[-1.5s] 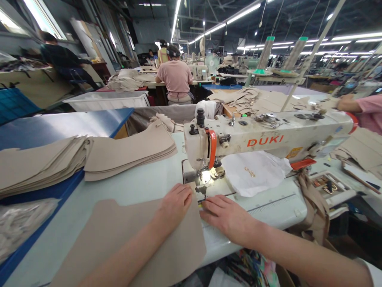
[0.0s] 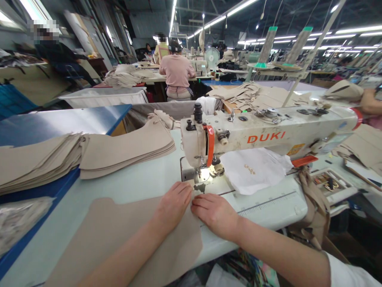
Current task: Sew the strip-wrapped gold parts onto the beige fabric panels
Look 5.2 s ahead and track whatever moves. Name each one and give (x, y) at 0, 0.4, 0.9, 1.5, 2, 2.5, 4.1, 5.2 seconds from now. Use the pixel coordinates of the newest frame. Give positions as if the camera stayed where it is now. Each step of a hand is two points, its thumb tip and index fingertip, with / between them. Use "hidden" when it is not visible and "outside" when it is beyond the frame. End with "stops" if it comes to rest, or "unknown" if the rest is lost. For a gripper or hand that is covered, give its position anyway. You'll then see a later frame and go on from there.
beige fabric panel: (130, 241) (130, 241) (131, 241) (140, 227) (147, 216) (149, 210) (145, 219) (141, 225)
left hand: (192, 193)/(193, 198) (192, 193)/(194, 198) (190, 193)/(196, 194) (196, 186)/(199, 186) (199, 179)/(202, 180) (198, 178)/(200, 178) (193, 183)/(200, 179) unknown
right hand: (193, 213)/(193, 214) (193, 213)/(192, 214) (194, 203)/(193, 202) (198, 197)/(198, 195) (202, 189)/(201, 187) (201, 185)/(201, 186) (201, 190)/(201, 189) (199, 196)/(199, 195)

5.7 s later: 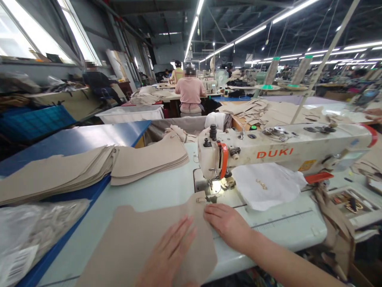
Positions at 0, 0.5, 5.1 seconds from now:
beige fabric panel: (149, 246) (116, 112) hidden
left hand: (185, 257)/(196, 229) (116, 154)/(131, 139) unknown
right hand: (207, 221)/(203, 217) (210, 217)/(202, 213) (254, 184)/(253, 186)

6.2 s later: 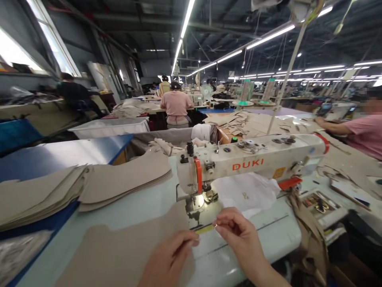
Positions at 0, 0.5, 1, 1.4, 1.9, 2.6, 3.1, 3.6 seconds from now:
small gold ring: (215, 226) (204, 233) (199, 237) (196, 236) (194, 247) (189, 254) (189, 256) (185, 261)
short beige strip: hidden hidden hidden (193, 242) (190, 244) (184, 255) (183, 257) (180, 266)
left hand: (192, 243)/(199, 245) (194, 240)/(204, 239) (190, 240)/(200, 239) (195, 243)/(195, 242) (195, 247)/(188, 243) (184, 253)/(181, 262) (191, 255)/(186, 259) (191, 262)/(184, 262)
right hand: (218, 227)/(219, 222) (204, 236)/(206, 234) (199, 242)/(200, 232) (197, 239)/(197, 238) (193, 249)/(196, 247) (188, 256)/(193, 251) (186, 254)/(193, 252) (184, 259)/(194, 255)

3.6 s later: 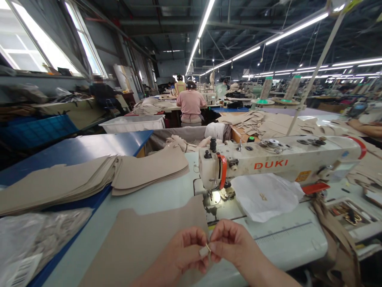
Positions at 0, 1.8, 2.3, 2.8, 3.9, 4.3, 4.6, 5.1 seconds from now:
beige fabric panel: (148, 241) (148, 241) (148, 241) (151, 250) (154, 248) (155, 246) stops
small gold ring: (208, 248) (206, 246) (208, 240) (207, 219) (204, 208) hidden hidden hidden
short beige strip: (204, 252) (210, 247) (211, 241) (211, 218) (207, 208) hidden hidden hidden
right hand: (208, 246)/(215, 244) (210, 251)/(213, 251) (217, 245)/(216, 246) (212, 222)/(214, 223) (206, 210)/(207, 215) (219, 245)/(216, 242) (209, 237)/(211, 238) (207, 237)/(207, 238)

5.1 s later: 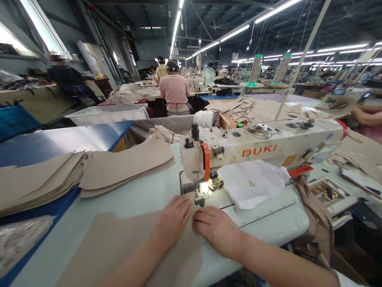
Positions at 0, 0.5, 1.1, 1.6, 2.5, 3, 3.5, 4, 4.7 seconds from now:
beige fabric panel: (131, 250) (133, 251) (131, 256) (130, 257) (131, 257) (138, 248) (148, 228) (151, 222) (149, 223)
left hand: (190, 206)/(194, 209) (193, 205)/(195, 209) (193, 206)/(196, 210) (192, 205)/(194, 209) (192, 206)/(195, 209) (194, 202)/(199, 203) (198, 192)/(202, 194) stops
right hand: (194, 231)/(195, 232) (195, 231)/(195, 232) (195, 223)/(195, 223) (195, 221)/(194, 218) (194, 219)/(193, 215) (197, 212)/(198, 212) (201, 202)/(200, 201) (200, 199)/(200, 200) (201, 202)/(201, 201)

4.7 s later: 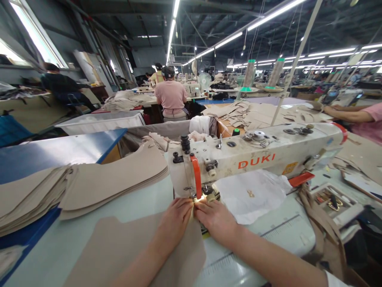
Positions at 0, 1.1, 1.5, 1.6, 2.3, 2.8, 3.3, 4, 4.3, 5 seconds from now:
beige fabric panel: (134, 252) (135, 256) (134, 258) (134, 259) (132, 263) (134, 259) (133, 258) (131, 267) (131, 265) (131, 262)
left hand: (190, 207)/(197, 209) (192, 208)/(195, 215) (194, 209)/(195, 216) (194, 209)/(194, 217) (193, 210)/(198, 212) (192, 207)/(197, 210) (192, 207)/(197, 208) (189, 212)/(195, 206) stops
right hand: (196, 219)/(196, 218) (196, 228)/(197, 226) (196, 230)/(197, 226) (196, 229)/(197, 226) (195, 226)/(195, 222) (197, 220)/(195, 217) (196, 219)/(196, 217) (197, 222)/(197, 220) (197, 219)/(198, 218) (199, 220)/(198, 217)

